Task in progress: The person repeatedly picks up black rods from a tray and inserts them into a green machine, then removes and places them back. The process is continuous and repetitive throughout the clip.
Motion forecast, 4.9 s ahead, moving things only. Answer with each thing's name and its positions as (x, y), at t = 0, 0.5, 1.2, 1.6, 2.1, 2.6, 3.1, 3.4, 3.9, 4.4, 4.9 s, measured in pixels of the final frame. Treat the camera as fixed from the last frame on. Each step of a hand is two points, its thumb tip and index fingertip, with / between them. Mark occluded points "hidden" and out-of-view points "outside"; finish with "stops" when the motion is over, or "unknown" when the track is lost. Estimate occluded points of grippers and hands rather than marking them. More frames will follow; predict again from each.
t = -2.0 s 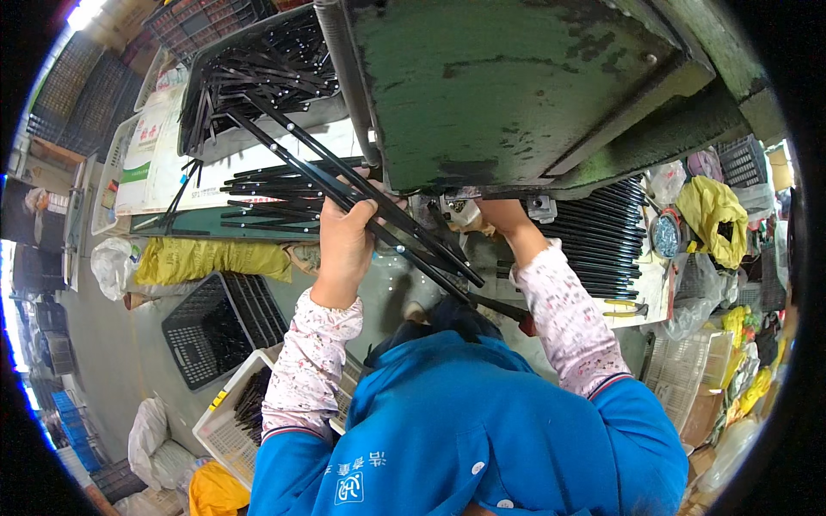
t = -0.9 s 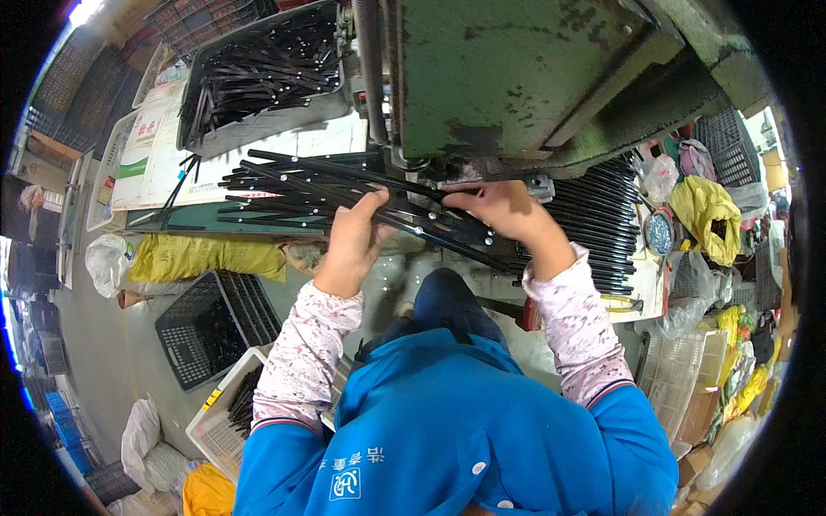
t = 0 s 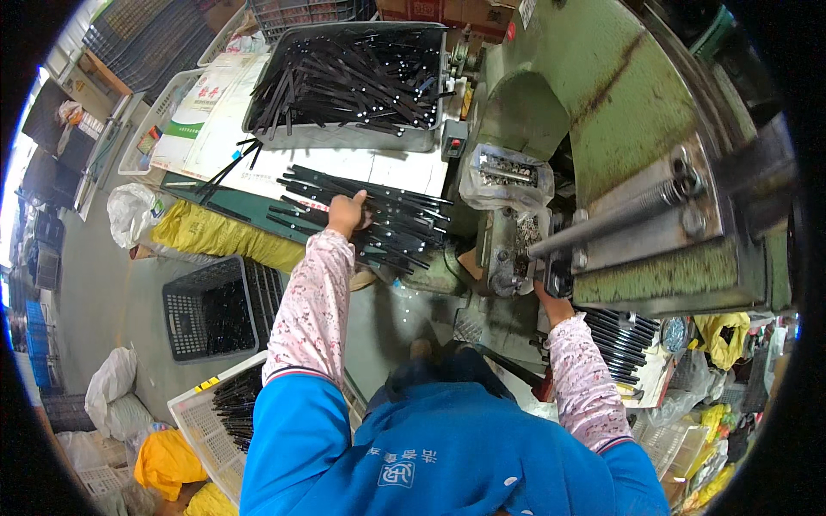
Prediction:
black hinged metal strip assembly: hidden hidden (508, 278) (505, 279) (504, 316) (523, 340) (503, 314) (505, 310) (497, 292) (496, 280) (430, 264)
black metal rod: hidden hidden hidden hidden hidden (569, 295) (546, 284) (548, 285) (543, 292) (539, 296) (451, 261)
left hand: (367, 189)/(362, 204) (395, 140)/(404, 129) (505, 251)/(504, 254) (493, 245)/(498, 246) (471, 273)/(455, 291) (508, 299)/(504, 283) (475, 291)/(468, 305) (517, 327)/(514, 329) (533, 320)/(540, 336) (533, 313)/(535, 327) (417, 250)/(432, 251)
right hand: (538, 288)/(541, 270) (544, 287)/(546, 278) (527, 312)/(532, 305) (525, 282)/(532, 268) (541, 274)/(544, 266) (532, 304)/(534, 287) (526, 287)/(526, 272) (533, 287)/(537, 268) (537, 295)/(541, 281) (533, 305)/(537, 291) (523, 272)/(526, 254)

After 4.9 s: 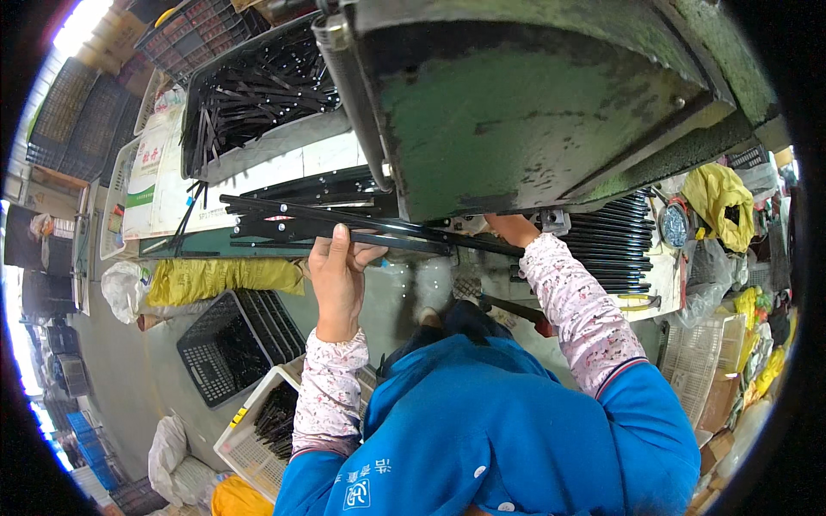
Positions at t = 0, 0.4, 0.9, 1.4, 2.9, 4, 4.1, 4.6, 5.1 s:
black metal rod: hidden hidden hidden hidden hidden (583, 234) (581, 233) (397, 248) (374, 234)
left hand: (336, 227)/(353, 222) (342, 223)/(356, 220) (343, 223)/(359, 228) (345, 225)/(360, 228) (399, 210)/(408, 204) (437, 254)/(439, 254) (451, 262)/(451, 256) (339, 258)/(348, 249) (378, 219)/(385, 226)
right hand: (480, 209)/(479, 190) (483, 198)/(483, 181) (477, 186)/(478, 173) (450, 205)/(449, 204) (495, 199)/(493, 191) (504, 237)/(501, 221) (494, 242)/(489, 225) (497, 234)/(503, 215) (467, 209)/(469, 192)

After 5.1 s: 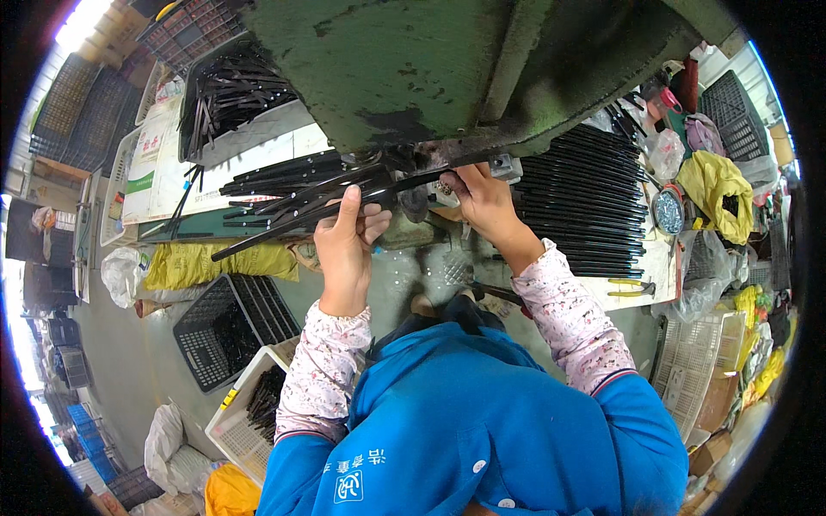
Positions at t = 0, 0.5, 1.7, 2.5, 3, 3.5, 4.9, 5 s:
black hinged metal strip assembly: (323, 196) (334, 192) (396, 205) (348, 205) (345, 205) (348, 203) (393, 193) (379, 189)
black metal rod: (348, 206) (363, 202) (408, 221) (343, 217) (343, 218) (336, 212) hidden hidden
left hand: (350, 190)/(359, 199) (374, 175)/(358, 177) (354, 142)/(365, 127) (337, 200)/(333, 178) (337, 202)/(333, 181) (358, 195)/(342, 182) (370, 169)/(380, 173) (362, 165)/(373, 171)
right hand: (441, 182)/(442, 166) (463, 168)/(465, 155) (464, 181)/(462, 166) (440, 190)/(422, 174) (420, 201)/(408, 177) (437, 220)/(436, 214) (482, 170)/(484, 161) (479, 178)/(480, 164)

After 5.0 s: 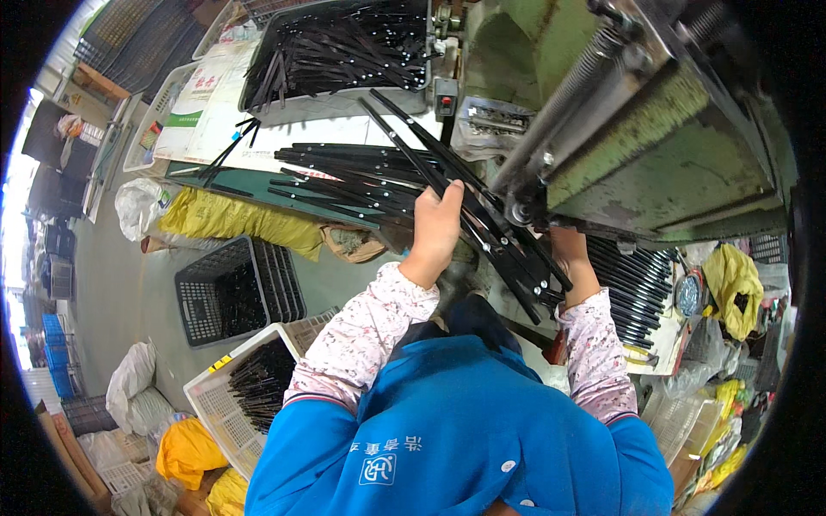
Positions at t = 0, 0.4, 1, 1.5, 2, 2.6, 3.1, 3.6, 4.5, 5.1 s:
black hinged metal strip assembly: (467, 209) (357, 206) (356, 198) (356, 198) (356, 198) hidden hidden hidden hidden hidden
black hinged metal strip assembly: hidden hidden hidden (431, 111) (515, 252) (513, 257) (484, 274) (504, 286) (492, 276) (494, 245)
black metal rod: hidden hidden hidden hidden hidden hidden hidden (616, 261) (549, 235) (554, 256)
left hand: (459, 181)/(466, 189) (346, 188)/(352, 202) (401, 88)/(413, 70) (436, 121)/(432, 110) (487, 169)/(493, 179) (475, 162)/(479, 174) (448, 191)/(445, 203) (472, 233)/(464, 228) (466, 263)/(453, 279) (536, 272)/(544, 287)
right hand: (541, 220)/(545, 207) (539, 235)/(544, 224) (567, 295)/(574, 285) (545, 275)/(553, 260) (541, 241)/(540, 236) (517, 217)/(521, 210) (508, 219)/(506, 223) (554, 236)/(556, 219) (524, 237)/(528, 217) (533, 248)/(540, 234)

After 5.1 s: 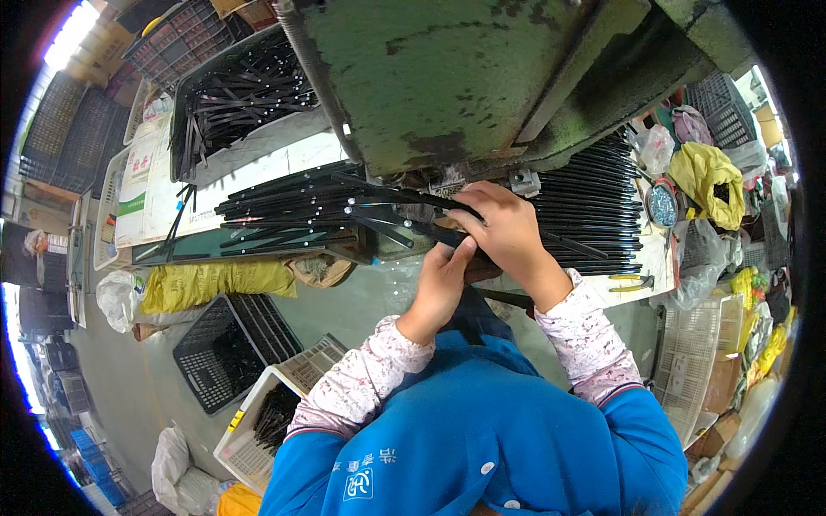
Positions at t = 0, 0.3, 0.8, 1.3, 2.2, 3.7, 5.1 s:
black hinged metal strip assembly: (419, 227) (416, 216) (339, 221) (334, 218) (335, 225) (348, 221) (328, 217)
black metal rod: (484, 215) (489, 221) (357, 213) (356, 208) (359, 204) hidden hidden
left hand: (472, 238)/(488, 249) (471, 229)/(477, 247) (329, 214)/(340, 216) (326, 212)/(336, 206) (353, 219)/(360, 216) (380, 205)/(388, 197) (427, 251)/(429, 252)
right hand: (459, 216)/(462, 200) (464, 216)/(468, 202) (461, 191)/(458, 173) (445, 196)/(436, 187) (463, 194)/(457, 184) (428, 210)/(425, 191) (493, 254)/(494, 241)

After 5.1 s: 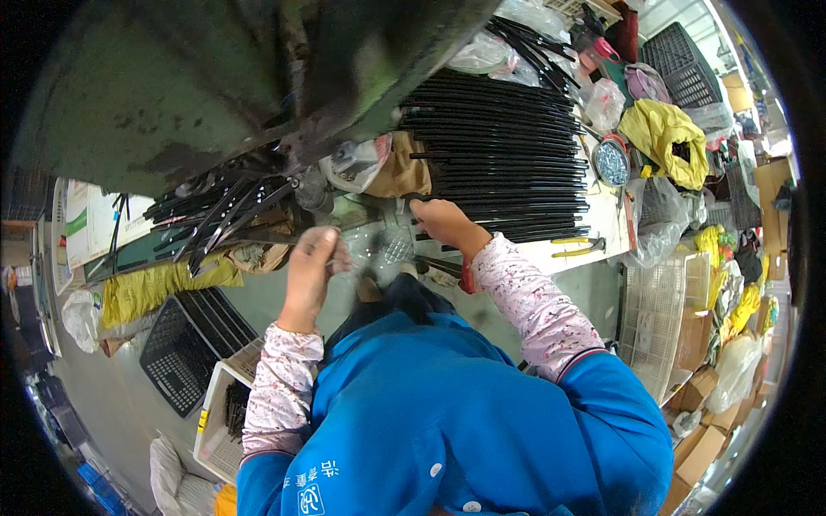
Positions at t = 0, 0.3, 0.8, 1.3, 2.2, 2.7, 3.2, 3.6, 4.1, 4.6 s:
black hinged metal strip assembly: (239, 213) (239, 213) (239, 213) (239, 213) (255, 256) (261, 195) (271, 195) (255, 210) (261, 203) (292, 193)
black metal rod: (497, 219) (437, 225) (248, 243) (241, 217) (260, 256) (254, 211) (266, 215) (244, 223) (251, 219) hidden
left hand: (330, 233)/(337, 232) (375, 246)/(369, 221) (244, 243)/(243, 227) (232, 208)/(249, 211) (254, 237)/(273, 253) (220, 148)/(238, 140) (239, 156)/(247, 156) (251, 199)/(246, 187) (255, 193)/(248, 188) (265, 174)/(288, 179)
right hand: (415, 224)/(415, 211) (316, 258)/(321, 244) (365, 195)/(370, 183) (348, 169)/(335, 157) (387, 163)/(388, 154) (358, 183)/(359, 178) (346, 191)/(330, 180) (323, 215)/(321, 189) (335, 188)/(333, 168) (379, 156)/(378, 145)

